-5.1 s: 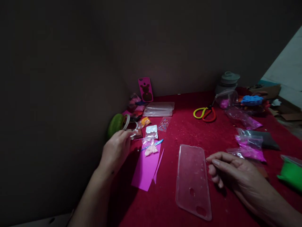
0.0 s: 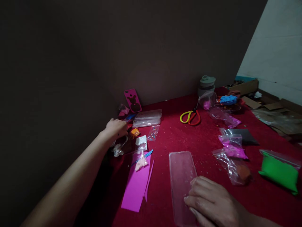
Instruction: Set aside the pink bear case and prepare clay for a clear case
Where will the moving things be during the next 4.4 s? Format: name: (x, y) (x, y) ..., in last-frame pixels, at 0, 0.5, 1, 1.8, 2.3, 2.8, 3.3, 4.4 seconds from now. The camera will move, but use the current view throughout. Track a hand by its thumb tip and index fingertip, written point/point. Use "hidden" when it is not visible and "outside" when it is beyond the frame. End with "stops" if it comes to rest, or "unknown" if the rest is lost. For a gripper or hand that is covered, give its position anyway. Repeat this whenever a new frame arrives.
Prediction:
small bag of black clay: hidden hidden hidden (131, 132) (134, 132) (165, 145) (196, 168) (196, 180)
left hand: (127, 131)/(126, 127) (127, 133)/(126, 129) (126, 134)/(125, 130) (129, 127)/(127, 123) (135, 135)/(133, 131) (163, 151)/(166, 151) (187, 171)/(185, 171) (195, 186)/(194, 184)
right hand: (195, 202)/(187, 209) (191, 207)/(190, 209) (190, 207)/(189, 208) (195, 206)/(186, 210) (197, 206)/(185, 209) (198, 176)/(191, 160) (199, 170)/(202, 162) (194, 191)/(186, 176)

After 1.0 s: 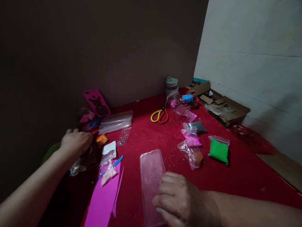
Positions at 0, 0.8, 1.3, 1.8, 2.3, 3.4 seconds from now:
small bag of black clay: hidden (95, 142) (100, 141) (131, 151) (161, 167) (161, 180)
left hand: (90, 145)/(88, 140) (91, 137)/(90, 131) (102, 145)/(99, 141) (127, 159)/(133, 157) (152, 173)/(152, 173) (158, 187)/(160, 184)
right hand: (158, 208)/(157, 209) (161, 206)/(154, 213) (162, 205)/(152, 213) (162, 175)/(157, 160) (163, 169)/(167, 160) (159, 192)/(153, 177)

